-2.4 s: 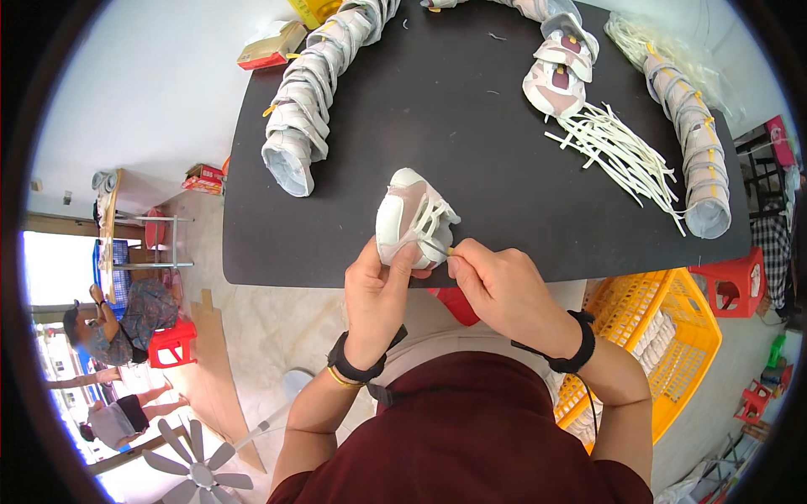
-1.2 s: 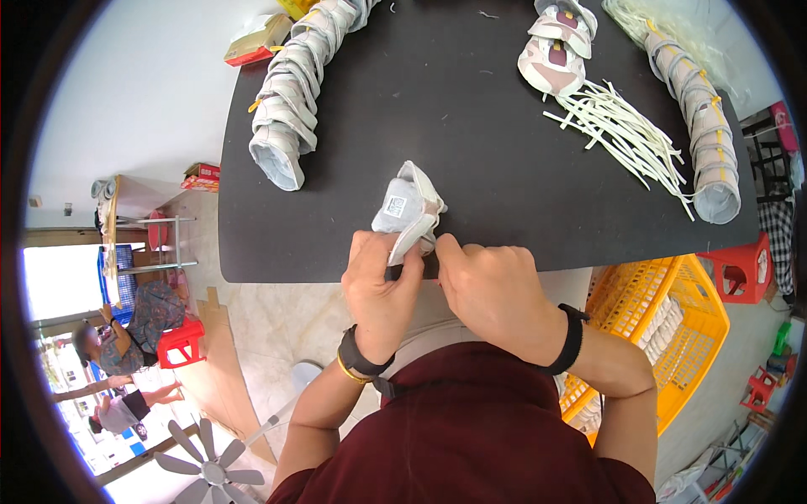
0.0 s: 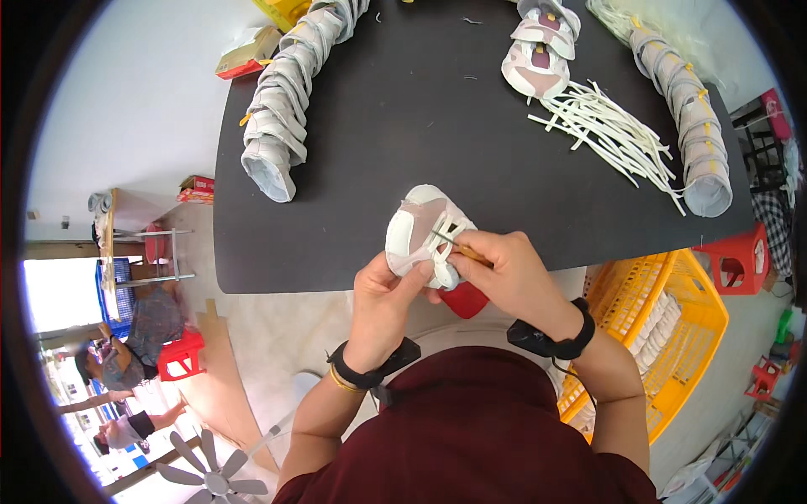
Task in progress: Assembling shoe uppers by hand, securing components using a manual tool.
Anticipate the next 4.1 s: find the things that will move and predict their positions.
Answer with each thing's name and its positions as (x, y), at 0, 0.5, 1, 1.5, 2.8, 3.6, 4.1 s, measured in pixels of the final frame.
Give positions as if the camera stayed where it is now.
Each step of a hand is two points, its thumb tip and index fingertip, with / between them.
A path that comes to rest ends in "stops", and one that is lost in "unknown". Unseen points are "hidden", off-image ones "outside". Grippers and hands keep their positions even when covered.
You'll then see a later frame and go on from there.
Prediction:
white and pink laced shoe upper: (426, 233) (428, 229) (429, 227) (430, 225) (413, 217) (392, 197) (432, 224)
wooden-handled awl: (465, 251) (476, 241) (485, 242) (485, 245) hidden (444, 281) (473, 235)
left hand: (424, 265)/(432, 250) (431, 264)/(431, 244) (431, 263)/(435, 243) (438, 266)/(432, 240) (416, 259)/(418, 248) (397, 225)/(394, 214) (431, 252)/(439, 236)
right hand: (455, 258)/(451, 254) (452, 255)/(456, 255) (452, 251)/(460, 254) (455, 251)/(462, 253) (444, 257)/(438, 281) (448, 289)/(450, 290) (459, 244)/(454, 238)

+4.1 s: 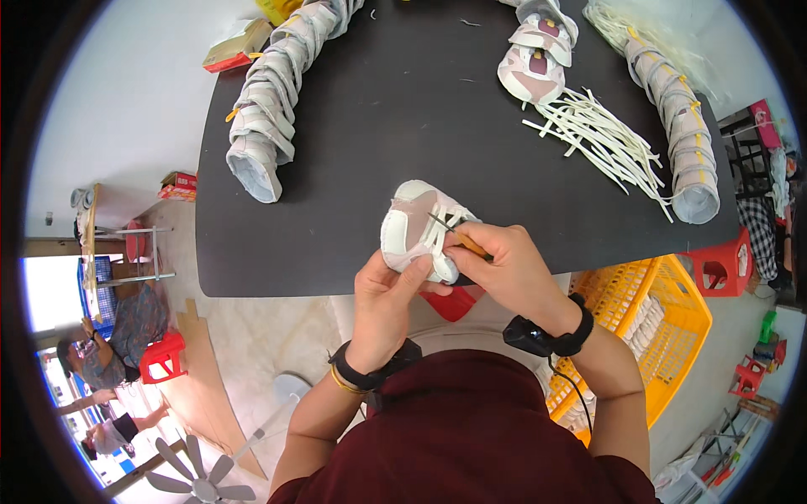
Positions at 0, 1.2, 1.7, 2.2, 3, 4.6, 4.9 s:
white and pink laced shoe upper: (424, 229) (452, 245) (458, 226) (458, 231) (452, 235) (450, 228) (445, 224)
wooden-handled awl: (465, 241) hidden (508, 285) (495, 255) (493, 242) hidden hidden
left hand: (423, 258)/(431, 241) (411, 263)/(438, 242) (432, 235)/(443, 213) (447, 243)/(417, 185) (449, 245)/(425, 202) (430, 230)/(432, 203) (434, 232)/(428, 206)
right hand: (452, 250)/(446, 243) (490, 282)/(478, 262) (483, 277)/(475, 259) (480, 253)/(461, 235) (473, 236)/(471, 228) (477, 241)/(482, 243) (463, 234)/(466, 232)

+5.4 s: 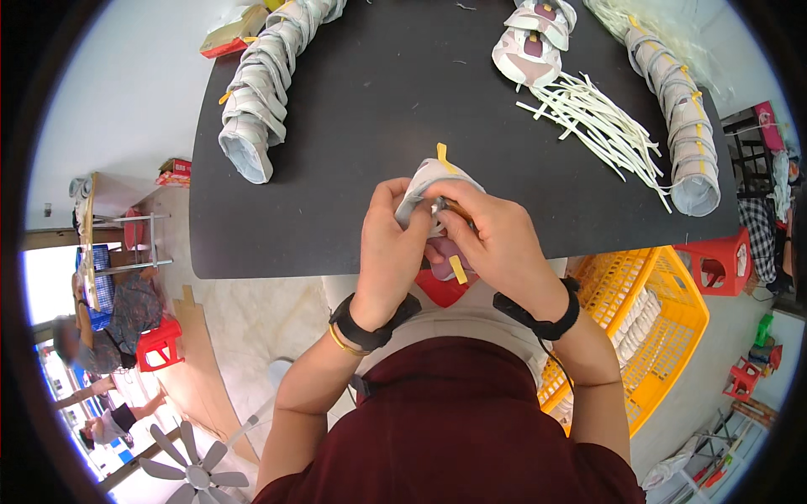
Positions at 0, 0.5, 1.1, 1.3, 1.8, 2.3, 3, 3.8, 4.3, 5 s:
white and pink laced shoe upper: (435, 202) (436, 204) (432, 212) (429, 213) (434, 218) (427, 217) (424, 211) (459, 203) (437, 200) (430, 179)
wooden-handled awl: (456, 210) (469, 208) hidden hidden hidden hidden hidden (519, 190) (491, 171) hidden
left hand: (421, 207)/(422, 187) (431, 205)/(425, 190) (426, 201)/(421, 192) (425, 197)/(423, 197) (425, 197)/(427, 194) (418, 197)/(423, 193) (400, 206)/(415, 189) (452, 233)/(461, 200) (441, 219)/(450, 208) (436, 195)/(439, 180)
right hand: (447, 215)/(438, 197) (450, 202)/(450, 198) (453, 194)/(446, 181) (450, 194)/(441, 179) (454, 205)/(447, 184) (446, 201)/(439, 184) (436, 235)/(425, 209) (502, 195)/(503, 160) (475, 171)/(475, 146) (466, 220)/(468, 202)

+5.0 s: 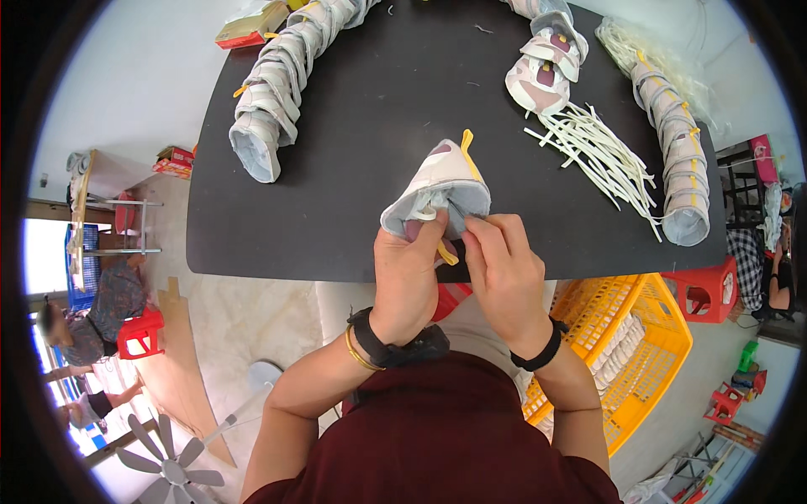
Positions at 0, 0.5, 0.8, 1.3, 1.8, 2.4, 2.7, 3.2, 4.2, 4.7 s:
white and pink laced shoe upper: (438, 197) (443, 195) (439, 194) (436, 193) (435, 197) (428, 188) (445, 202) (470, 219) (459, 268) (448, 256)
left hand: (442, 212)/(446, 198) (450, 217)/(453, 192) (435, 203)/(445, 187) (438, 209)/(442, 193) (436, 201)/(439, 184) (433, 189)/(438, 176) (418, 199)/(436, 182) (426, 226)/(460, 230) (428, 253)/(441, 244) (434, 250)/(447, 231)
right hand: (468, 238)/(472, 222) (473, 219)/(474, 195) (472, 214)/(465, 186) (466, 213)/(459, 186) (471, 210)/(463, 190) (461, 215)/(453, 190) (485, 233)/(481, 212) (496, 258)/(491, 237) (490, 279)/(470, 239) (483, 268)/(491, 260)

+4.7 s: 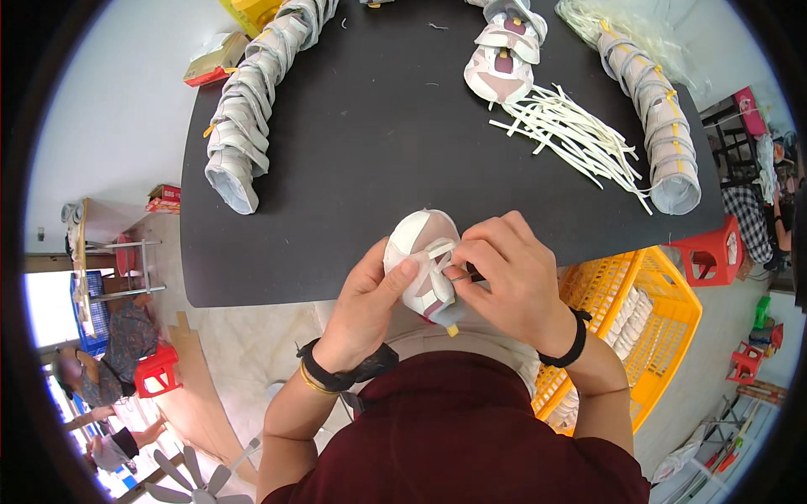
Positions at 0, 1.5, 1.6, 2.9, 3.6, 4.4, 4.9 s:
white and pink laced shoe upper: (425, 262) (424, 254) (424, 255) (415, 239) (416, 251) (405, 266) (411, 294)
wooden-handled awl: (469, 273) (493, 288) (490, 288) (477, 218) (463, 268) (453, 300) (450, 355)
left hand: (409, 259)/(423, 238) (403, 263)/(411, 251) (404, 264)/(412, 252) (393, 222)/(408, 211) (404, 255)/(406, 239) (407, 290)/(381, 263) (397, 317)/(400, 288)
right hand: (462, 270)/(466, 262) (461, 262)/(459, 251) (459, 262)/(457, 250) (439, 243)/(451, 222) (438, 259)/(454, 246) (435, 285)/(431, 271) (430, 324)/(424, 304)

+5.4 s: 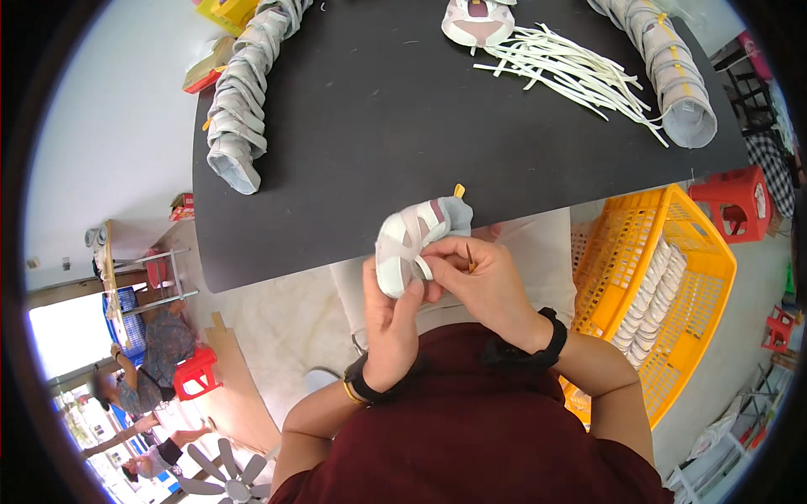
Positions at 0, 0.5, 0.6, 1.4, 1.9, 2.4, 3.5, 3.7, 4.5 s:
white and pink laced shoe upper: (417, 242) (417, 247) (416, 246) (426, 247) (400, 241) (403, 228) (433, 235) (418, 256) (242, 194)
wooden-handled awl: (470, 261) (471, 265) (471, 266) (469, 264) (510, 257) (475, 268) (484, 198) (465, 192) (446, 214)
left hand: (414, 276)/(404, 250) (397, 271)/(405, 243) (397, 271)/(405, 240) (412, 284)/(413, 243) (360, 232)/(385, 218) (378, 213)/(396, 211) (423, 259)/(428, 231) (392, 285)/(418, 252) (228, 185)/(223, 181)
right hand: (429, 260)/(419, 254) (426, 269)/(424, 270) (427, 268)/(426, 270) (434, 262)/(426, 252) (474, 251)/(472, 229) (440, 269)/(448, 256) (435, 206)/(443, 219) (411, 222)/(427, 230) (406, 212)/(403, 202)

